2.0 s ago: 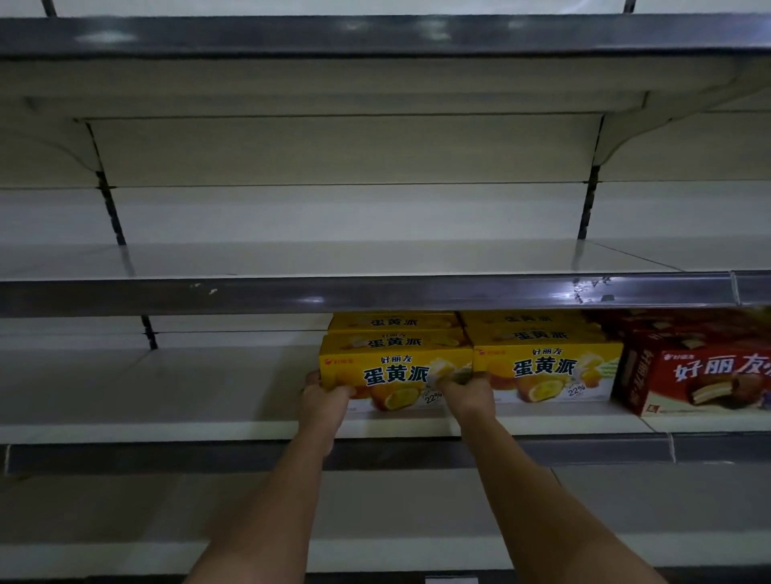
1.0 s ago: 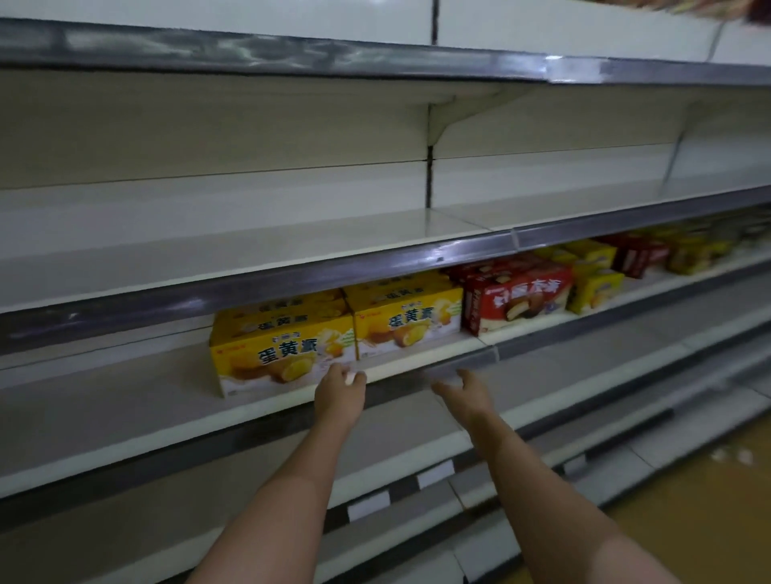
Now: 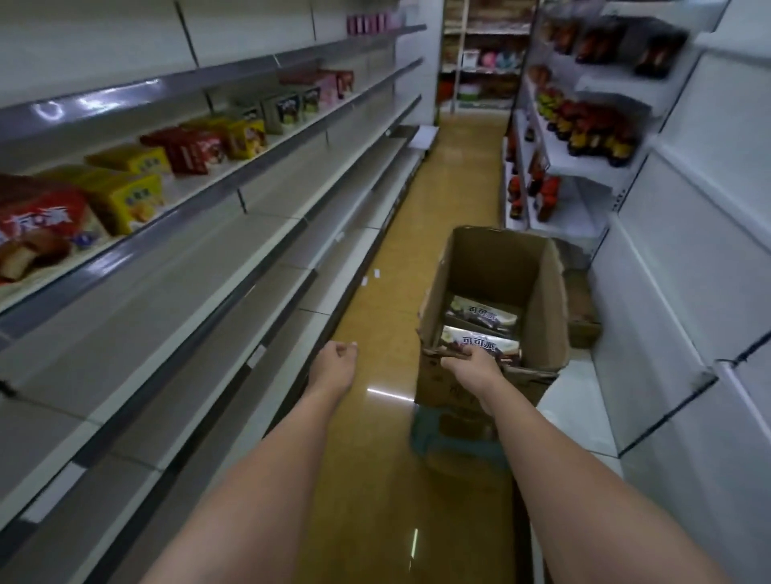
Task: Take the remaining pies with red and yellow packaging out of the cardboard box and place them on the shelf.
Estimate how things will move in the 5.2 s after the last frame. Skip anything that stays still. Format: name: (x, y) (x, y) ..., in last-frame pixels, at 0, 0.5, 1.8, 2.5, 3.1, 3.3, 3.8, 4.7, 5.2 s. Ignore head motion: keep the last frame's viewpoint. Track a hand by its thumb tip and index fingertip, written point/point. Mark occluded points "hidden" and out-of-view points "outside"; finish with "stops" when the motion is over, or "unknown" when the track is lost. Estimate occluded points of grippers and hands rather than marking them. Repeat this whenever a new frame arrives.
small yellow egg-yolk pie box: (133, 202) (133, 202) (132, 203) (184, 177) (164, 173) stops
left hand: (352, 340)/(349, 349) (291, 265)/(293, 276) (125, 199)/(106, 206) (172, 175)/(171, 182) (163, 171)/(148, 176) (168, 171)/(156, 176) (166, 168)/(152, 174) (201, 166)/(205, 170) (219, 165)/(220, 170)
right hand: (441, 359)/(457, 351) (366, 271)/(388, 263) (139, 171)/(152, 181) (193, 147)/(193, 157) (172, 160)/(174, 154) (173, 159)/(171, 155) (181, 148)/(187, 155) (234, 153)/(245, 155) (249, 156)/(254, 155)

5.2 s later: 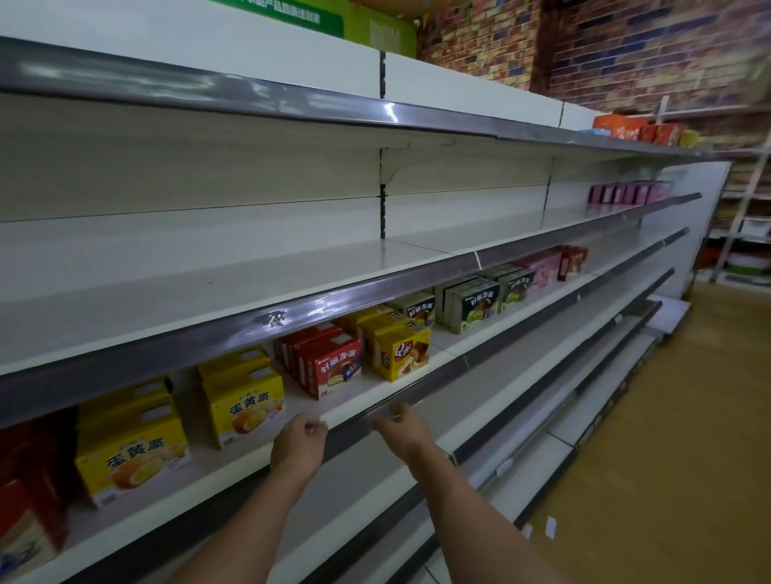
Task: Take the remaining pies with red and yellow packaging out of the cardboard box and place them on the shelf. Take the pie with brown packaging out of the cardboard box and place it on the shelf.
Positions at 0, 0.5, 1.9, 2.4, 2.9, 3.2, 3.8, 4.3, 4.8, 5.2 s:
left hand: (319, 422)/(321, 424) (331, 521)/(335, 525) outside outside outside outside unknown
right hand: (373, 417)/(388, 403) (423, 561)/(456, 553) unknown

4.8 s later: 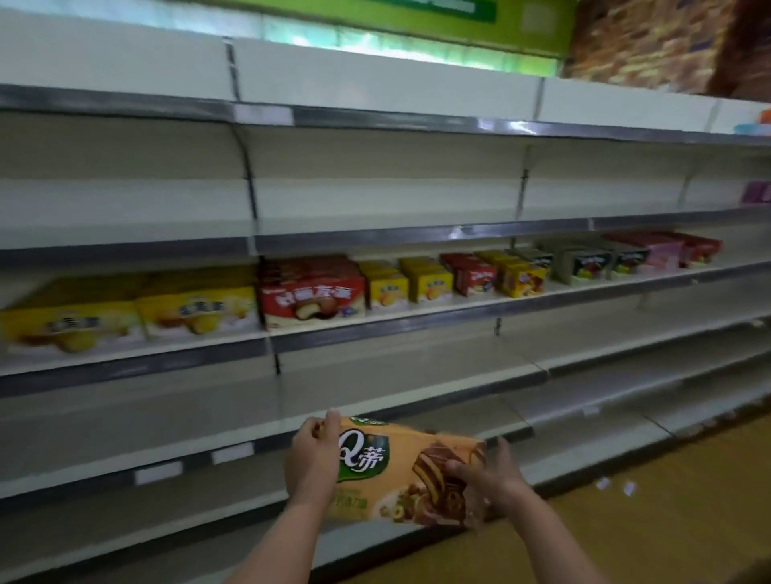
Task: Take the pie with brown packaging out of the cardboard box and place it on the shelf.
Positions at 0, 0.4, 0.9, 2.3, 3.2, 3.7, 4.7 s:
orange Q cake box: (404, 473) (189, 464) outside outside outside outside outside
left hand: (330, 407)/(340, 433) (113, 432)/(122, 443) outside outside outside outside outside
right hand: (441, 468)/(486, 438) (243, 433)/(280, 425) (19, 476)/(77, 432) outside outside/(16, 318) outside/(9, 302) outside

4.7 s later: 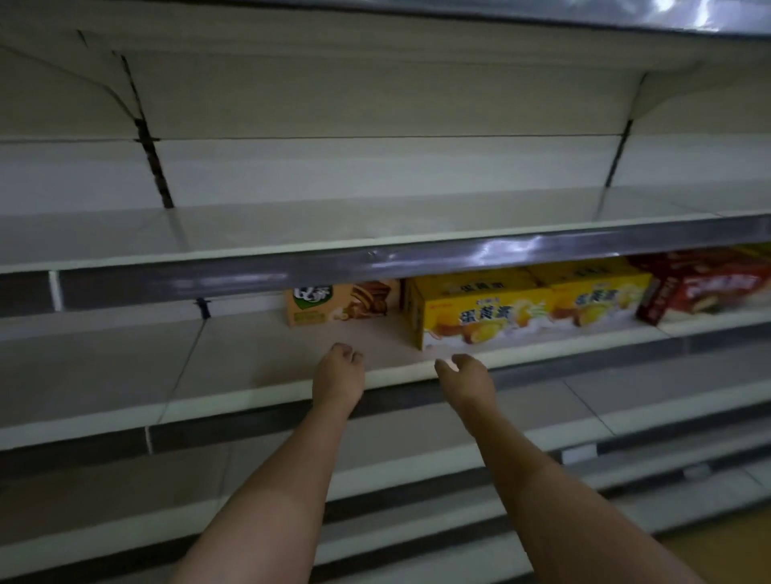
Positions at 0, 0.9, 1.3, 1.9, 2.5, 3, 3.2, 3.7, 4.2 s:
left hand: (354, 351)/(351, 351) outside outside outside outside outside outside outside outside
right hand: (439, 360)/(452, 359) outside outside unknown

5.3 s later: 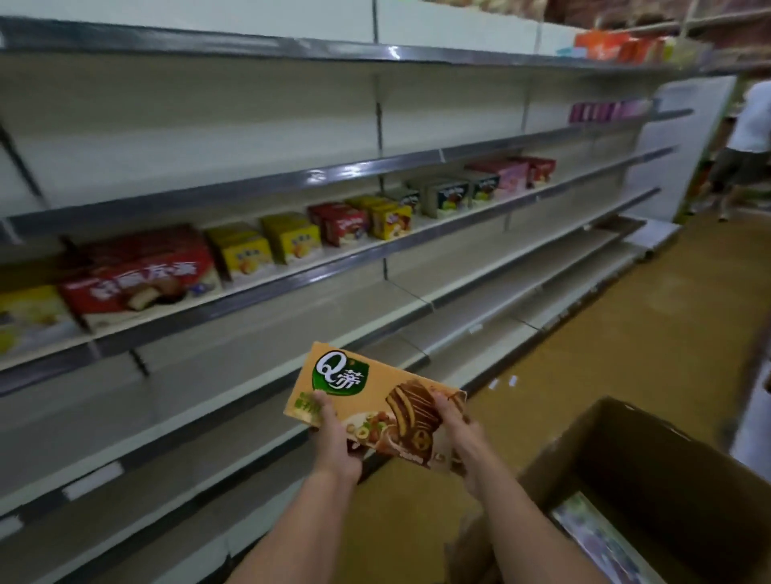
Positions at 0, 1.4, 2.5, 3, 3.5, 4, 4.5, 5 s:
orange Q cake box: (377, 407) outside outside outside outside outside outside outside
left hand: (325, 383)/(353, 393) outside outside outside outside outside outside outside
right hand: (430, 392)/(453, 410) outside outside outside outside outside outside outside

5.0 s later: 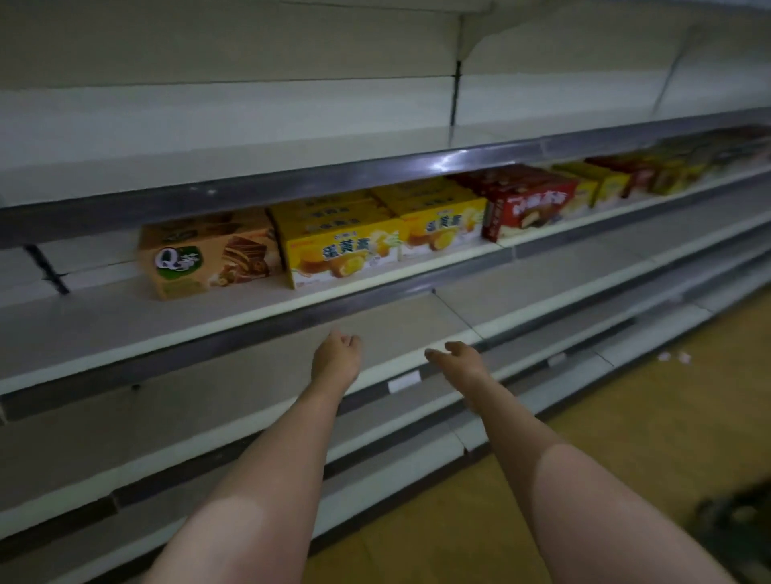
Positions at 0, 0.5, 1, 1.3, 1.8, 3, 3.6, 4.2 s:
left hand: (352, 335)/(352, 344) (581, 384)/(557, 409) outside/(748, 471) outside outside outside outside outside
right hand: (426, 349)/(445, 345) (684, 455)/(703, 466) outside outside outside outside outside outside

